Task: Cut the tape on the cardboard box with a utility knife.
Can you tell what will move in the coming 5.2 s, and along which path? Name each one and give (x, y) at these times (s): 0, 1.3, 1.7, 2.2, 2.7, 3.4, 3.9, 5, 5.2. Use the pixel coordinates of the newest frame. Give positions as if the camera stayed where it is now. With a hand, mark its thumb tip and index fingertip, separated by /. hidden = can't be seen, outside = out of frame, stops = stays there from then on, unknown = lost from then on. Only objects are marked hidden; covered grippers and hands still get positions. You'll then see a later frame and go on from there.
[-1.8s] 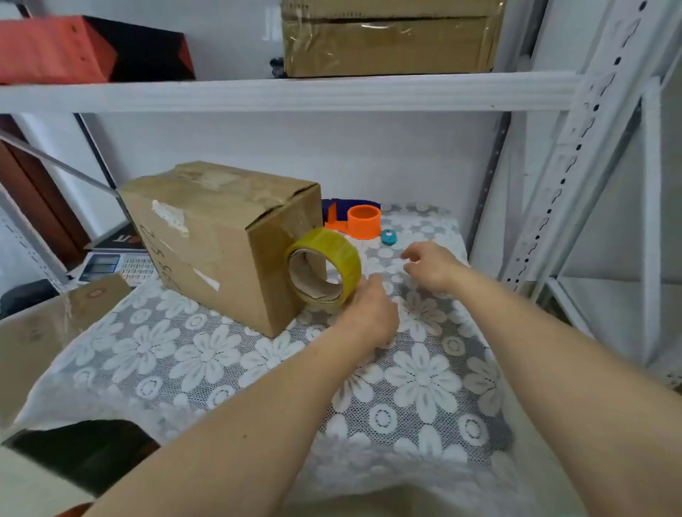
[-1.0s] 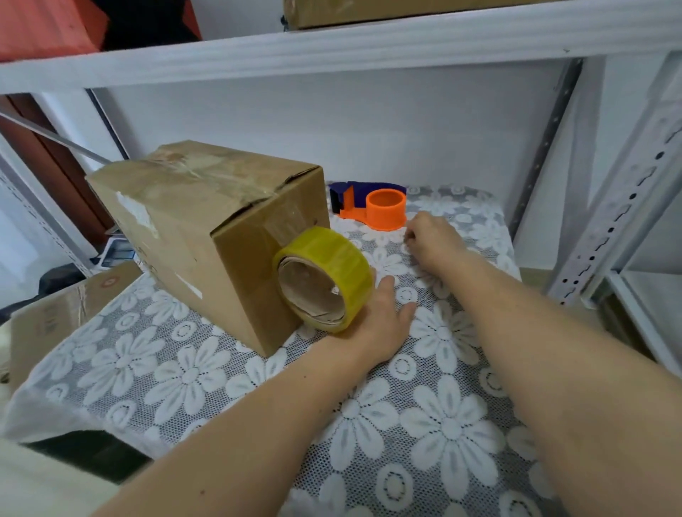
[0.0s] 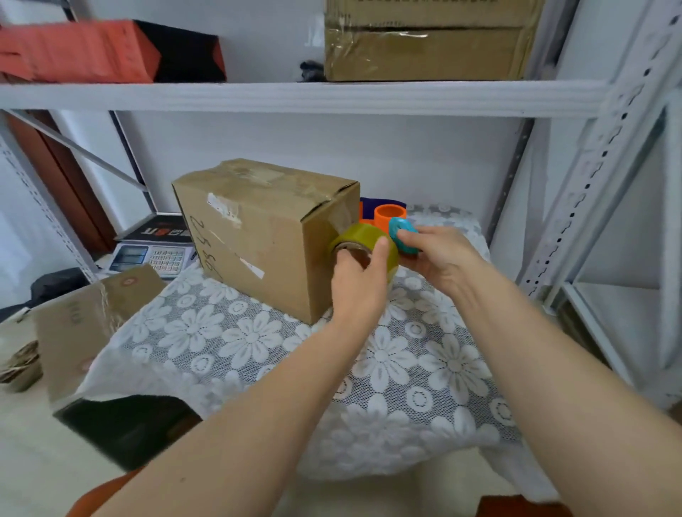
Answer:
yellow tape roll: (364, 249) (318, 269) (319, 269) (323, 272) (326, 273) (329, 272) (328, 272) stops
small teal utility knife: (403, 235) (358, 196) (335, 223) (308, 212) (293, 215) (290, 217) (289, 217) (302, 214) (300, 214)
left hand: (382, 237)/(370, 247) (322, 240)/(329, 255) (323, 242)/(334, 252) (306, 231)/(322, 248) (304, 229)/(324, 244) (298, 230)/(315, 243) (295, 226)/(320, 245) stops
right hand: (394, 237)/(394, 233) (355, 193)/(358, 191) (338, 222)/(337, 229) (309, 214)/(321, 220) (297, 215)/(309, 216) (297, 216)/(309, 212) (304, 218)/(307, 214) (313, 214)/(322, 214) (312, 213)/(319, 212)

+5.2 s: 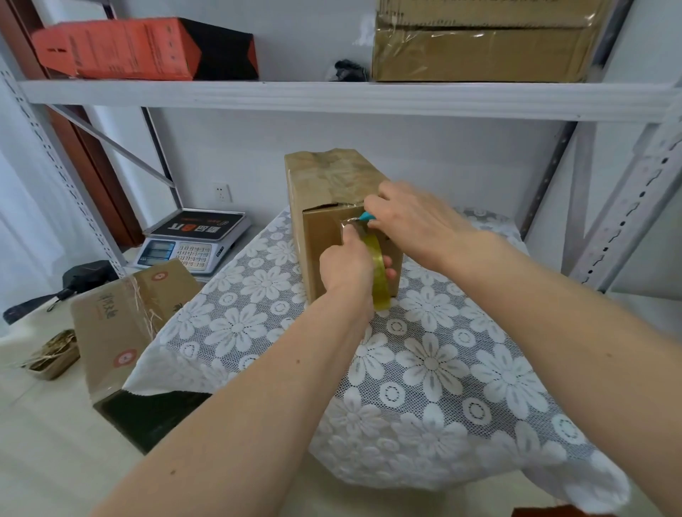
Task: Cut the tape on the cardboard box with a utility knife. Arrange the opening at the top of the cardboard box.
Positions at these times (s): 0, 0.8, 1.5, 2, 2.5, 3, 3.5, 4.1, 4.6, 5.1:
yellow tape roll: (377, 272) (382, 280) (403, 288) (409, 301) (405, 315) stops
small teal utility knife: (365, 217) (382, 205) (428, 215) (453, 308) (446, 313) stops
left hand: (349, 227)/(376, 248) (373, 238)/(391, 256) (435, 289)/(414, 306) (452, 313)/(421, 326) (352, 211)/(330, 169) (327, 201)/(334, 194) (324, 201)/(334, 196) (340, 196)/(337, 202) (350, 216)/(336, 197) (332, 201)/(337, 200)
right hand: (368, 215)/(377, 215) (377, 206)/(385, 207) (421, 215)/(422, 218) (422, 283)/(451, 294) (386, 191)/(410, 165) (359, 217)/(379, 177) (342, 220)/(380, 178) (346, 216)/(378, 182) (352, 207)/(369, 179) (366, 202)/(373, 180)

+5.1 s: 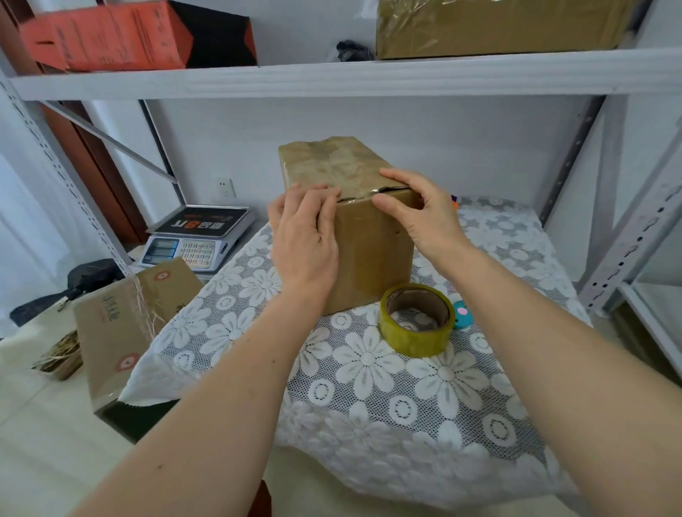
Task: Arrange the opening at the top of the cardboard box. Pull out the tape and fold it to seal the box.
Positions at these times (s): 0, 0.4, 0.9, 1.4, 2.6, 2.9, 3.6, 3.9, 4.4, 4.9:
yellow tape roll: (417, 319) (417, 319) (417, 319) (417, 319) (428, 295) (402, 281) (401, 301) (400, 285) (416, 293) (395, 281)
left hand: (333, 195)/(338, 193) (364, 211)/(339, 191) (336, 201)/(335, 188) (342, 204)/(339, 186) (445, 323)/(436, 311) (393, 264)/(401, 267) (382, 259)/(389, 281) (420, 265)/(377, 241) (426, 265)/(399, 214) (386, 230)/(401, 230)
right hand: (371, 195)/(379, 170) (365, 209)/(381, 168) (362, 217)/(383, 167) (383, 208)/(394, 168) (438, 240)/(412, 262) (403, 242)/(409, 256) (386, 263)/(380, 293) (404, 240)/(389, 254) (405, 238)/(399, 253) (385, 263)/(369, 251)

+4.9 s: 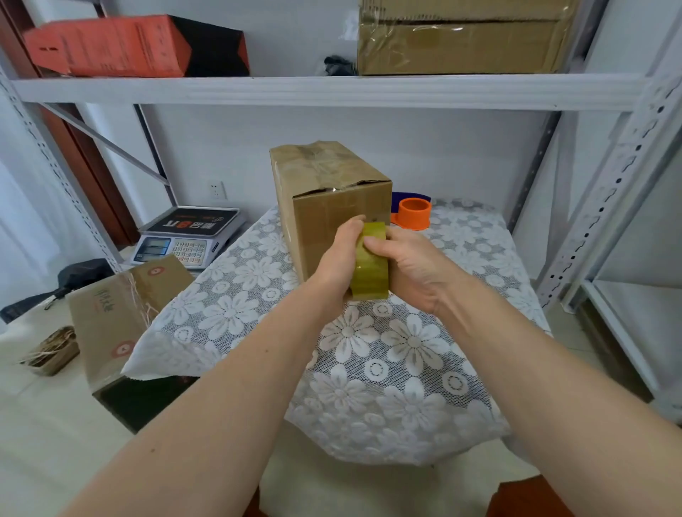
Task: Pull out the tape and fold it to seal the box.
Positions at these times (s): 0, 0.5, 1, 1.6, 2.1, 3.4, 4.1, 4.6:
yellow tape roll: (370, 261) (382, 263) (378, 265) (398, 281) (387, 256) (387, 243) stops
left hand: (362, 218)/(375, 219) (381, 232)/(378, 227) (357, 224)/(369, 245) (392, 256)/(391, 265) (379, 251)/(393, 242) (395, 260)/(399, 255) (393, 259)/(396, 254) (386, 245)/(393, 247)
right hand: (361, 244)/(348, 235) (392, 213)/(381, 232) (369, 227)/(361, 247) (400, 205)/(394, 242) (372, 226)/(371, 236) (379, 252)/(380, 239) (368, 243)/(365, 231) (382, 231)/(371, 237)

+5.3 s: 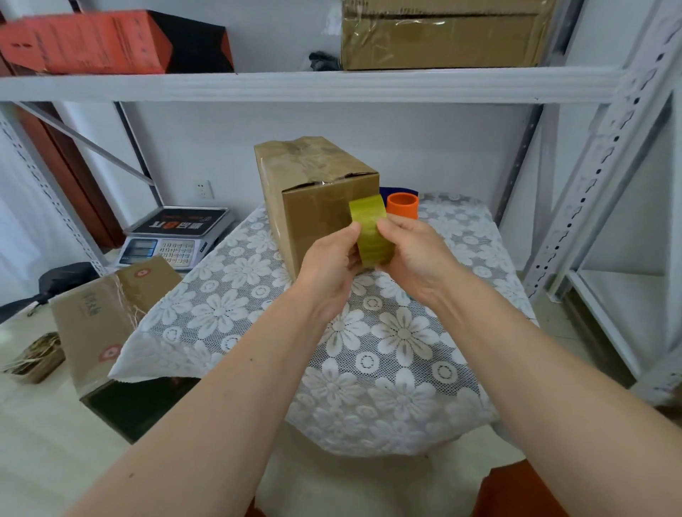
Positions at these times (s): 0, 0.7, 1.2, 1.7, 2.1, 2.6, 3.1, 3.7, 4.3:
left hand: (359, 229)/(377, 229) (363, 227)/(375, 234) (364, 228)/(374, 236) (366, 228)/(375, 236) (365, 230)/(375, 238) (365, 230)/(375, 238) (369, 230)/(381, 237) (366, 230)/(377, 236) (353, 237)/(369, 241)
right hand: (374, 222)/(354, 221) (381, 243)/(381, 230) (383, 239)/(373, 224) (386, 240)/(383, 229) (384, 240)/(386, 233) (382, 240)/(385, 232) (386, 254)/(376, 236) (381, 230)/(385, 230) (375, 234)/(369, 237)

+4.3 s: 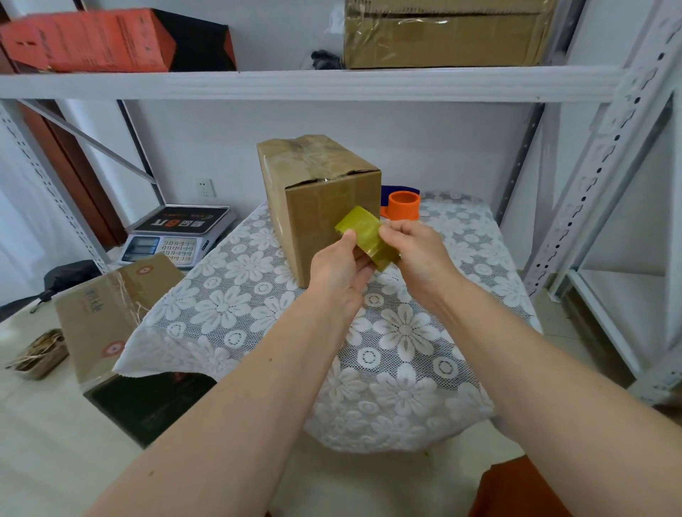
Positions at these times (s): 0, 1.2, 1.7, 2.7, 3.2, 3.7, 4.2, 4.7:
yellow tape roll: (369, 237) (381, 273) (372, 262) (379, 261) (378, 264) stops
left hand: (355, 234)/(371, 238) (397, 259)/(387, 260) (387, 253)/(381, 252) (398, 255)/(383, 251) (390, 261)/(382, 252) (388, 263)/(377, 255) (388, 269)/(379, 261) (392, 263)/(378, 259)
right hand: (377, 231)/(371, 234) (384, 231)/(375, 241) (376, 231)/(378, 230) (389, 225)/(379, 231) (377, 233)/(375, 236) (377, 241)/(375, 241) (383, 240)/(379, 261) (382, 237)/(374, 242)

